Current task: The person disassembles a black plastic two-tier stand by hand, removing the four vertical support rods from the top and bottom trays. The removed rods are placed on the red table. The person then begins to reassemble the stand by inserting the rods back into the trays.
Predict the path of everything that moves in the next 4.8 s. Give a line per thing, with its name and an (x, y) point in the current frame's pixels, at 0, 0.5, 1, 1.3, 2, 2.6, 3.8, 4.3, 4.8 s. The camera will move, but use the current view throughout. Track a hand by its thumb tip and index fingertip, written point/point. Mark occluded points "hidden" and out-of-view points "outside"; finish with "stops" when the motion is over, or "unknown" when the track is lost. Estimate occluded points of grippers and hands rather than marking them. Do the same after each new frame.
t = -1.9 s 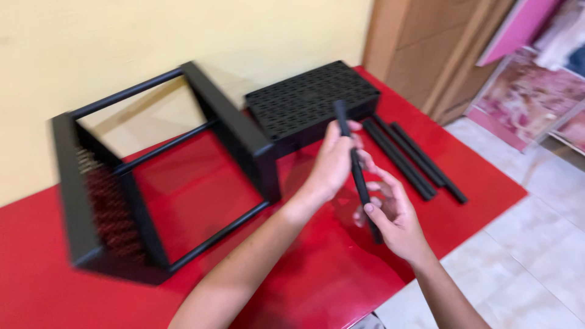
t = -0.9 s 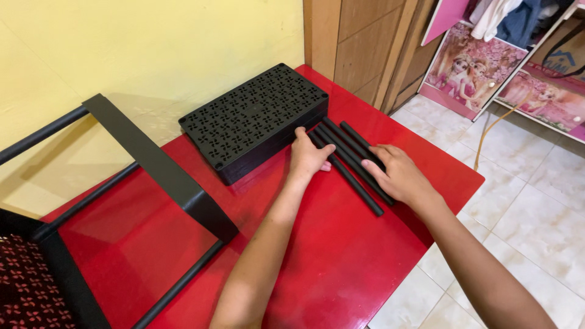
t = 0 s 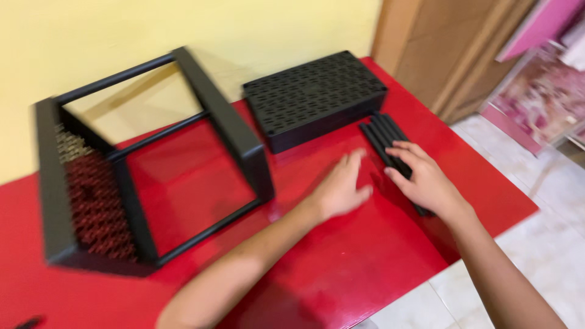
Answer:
black plastic two-tier stand: (151, 164) (151, 164) (155, 159) (153, 161) (163, 159) (166, 159) (165, 154) (159, 157) (148, 160)
black support rod: (390, 168) (366, 174) stops
black support rod: (209, 232) (209, 232) (210, 227) (215, 230) (220, 225) (224, 223) (225, 218) (217, 226) (194, 235)
bunch of black support rods: (400, 158) (380, 164) stops
left hand: (369, 188)/(360, 150) (219, 291)/(214, 281) (138, 273)/(107, 258) (137, 279)/(62, 254) (118, 275)/(128, 257) (120, 275)/(130, 261) (115, 275)/(128, 255) (100, 278)/(116, 256) (104, 276)/(116, 245)
right hand: (389, 171)/(389, 152) (272, 252)/(263, 241) (166, 267)/(158, 252) (164, 268)/(162, 260) (149, 269)/(156, 256) (149, 267)/(157, 257) (160, 264)/(169, 249) (161, 267)/(168, 252) (208, 260)/(191, 247)

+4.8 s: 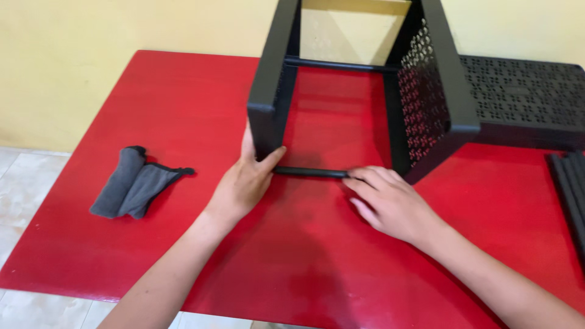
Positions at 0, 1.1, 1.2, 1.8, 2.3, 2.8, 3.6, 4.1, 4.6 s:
black support rod: (336, 174) (340, 179) (339, 179) (343, 180) (340, 179) (341, 181) (339, 184) (341, 186) (341, 189)
left hand: (264, 167)/(286, 147) (400, 188)/(393, 175) (402, 190)/(390, 178) (398, 182)/(392, 178) (409, 188)/(397, 186) (411, 188)/(398, 185) (404, 186)/(390, 189) (404, 190)/(389, 183) (408, 191)/(393, 187)
right hand: (356, 204)/(349, 185) (415, 177)/(435, 145) (417, 177)/(437, 146) (424, 176)/(445, 147) (420, 178)/(441, 148) (422, 176)/(445, 146) (420, 176)/(440, 153) stops

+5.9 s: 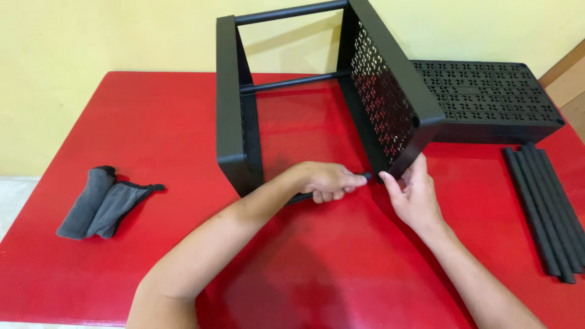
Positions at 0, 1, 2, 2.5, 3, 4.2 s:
black plastic two-tier stand: (315, 101) (295, 97) stops
black support rod: (311, 193) (422, 237) (524, 200) (533, 201) stops
bunch of black support rods: (555, 207) (555, 207) (561, 201) stops
left hand: (364, 181)/(344, 192) (456, 203)/(453, 190) (529, 171)/(503, 146) (523, 226)/(535, 194) (520, 235)/(537, 206) (536, 243)/(548, 221)
right hand: (382, 176)/(399, 153) (493, 173)/(486, 159) (533, 235)/(569, 212) (569, 230)/(579, 215) (583, 274)/(568, 235) outside

